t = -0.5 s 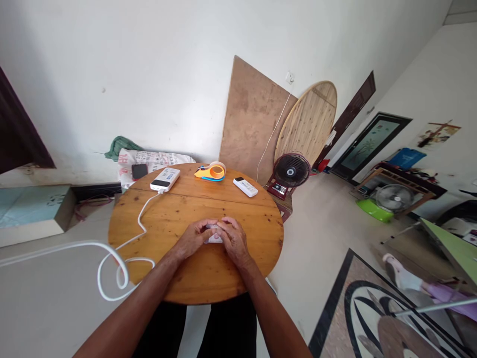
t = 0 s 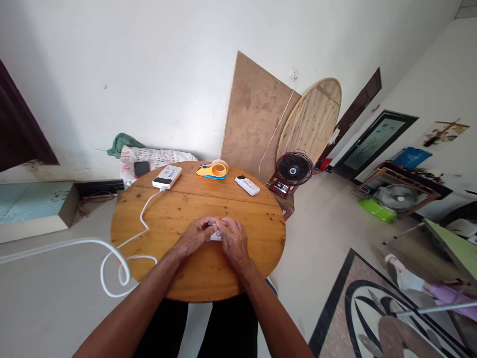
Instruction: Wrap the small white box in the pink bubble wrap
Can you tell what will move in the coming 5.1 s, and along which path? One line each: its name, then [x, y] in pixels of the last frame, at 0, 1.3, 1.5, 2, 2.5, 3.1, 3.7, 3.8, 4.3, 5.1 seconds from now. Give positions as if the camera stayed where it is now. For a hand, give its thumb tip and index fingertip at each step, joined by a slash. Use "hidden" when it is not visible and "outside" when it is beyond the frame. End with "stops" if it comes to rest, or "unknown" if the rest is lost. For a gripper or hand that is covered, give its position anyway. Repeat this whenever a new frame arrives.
small white box in pink bubble wrap: [215, 232] [214, 225] [216, 223] [218, 223] [216, 224] [217, 223] [216, 223] [216, 223] stops
left hand: [220, 227]/[221, 225] [213, 222]/[212, 213] [213, 222]/[213, 213] [213, 223]/[212, 211] [213, 223]/[211, 211] [211, 221]/[208, 209] [203, 218]/[200, 207] [206, 218]/[202, 209] [215, 227]/[215, 219] [217, 227]/[217, 221]
right hand: [221, 230]/[214, 221] [217, 228]/[215, 221] [217, 229]/[218, 216] [226, 227]/[232, 210] [220, 231]/[222, 215] [222, 229]/[231, 208] [218, 233]/[229, 208] [219, 232]/[230, 208] [227, 212]/[226, 207] [222, 212]/[221, 204]

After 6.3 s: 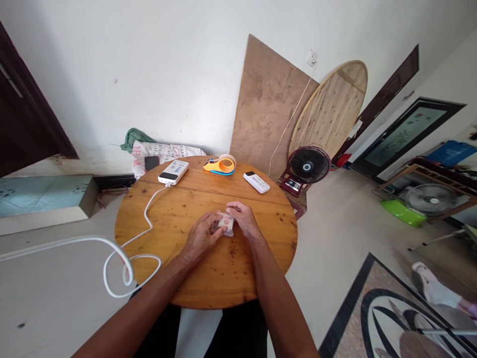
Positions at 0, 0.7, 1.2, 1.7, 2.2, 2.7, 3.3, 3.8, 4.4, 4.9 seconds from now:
left hand: [223, 227]/[224, 220] [223, 226]/[223, 217] [223, 227]/[227, 219] [223, 227]/[226, 219] [223, 227]/[226, 219] [222, 226]/[226, 219] [222, 226]/[223, 215] [212, 219]/[213, 213] [203, 219]/[207, 213] [201, 223]/[207, 222]
right hand: [227, 210]/[227, 207] [225, 214]/[225, 207] [228, 212]/[227, 205] [227, 214]/[227, 205] [227, 212]/[226, 208] [226, 214]/[226, 210] [229, 209]/[229, 207] [243, 200]/[242, 201] stops

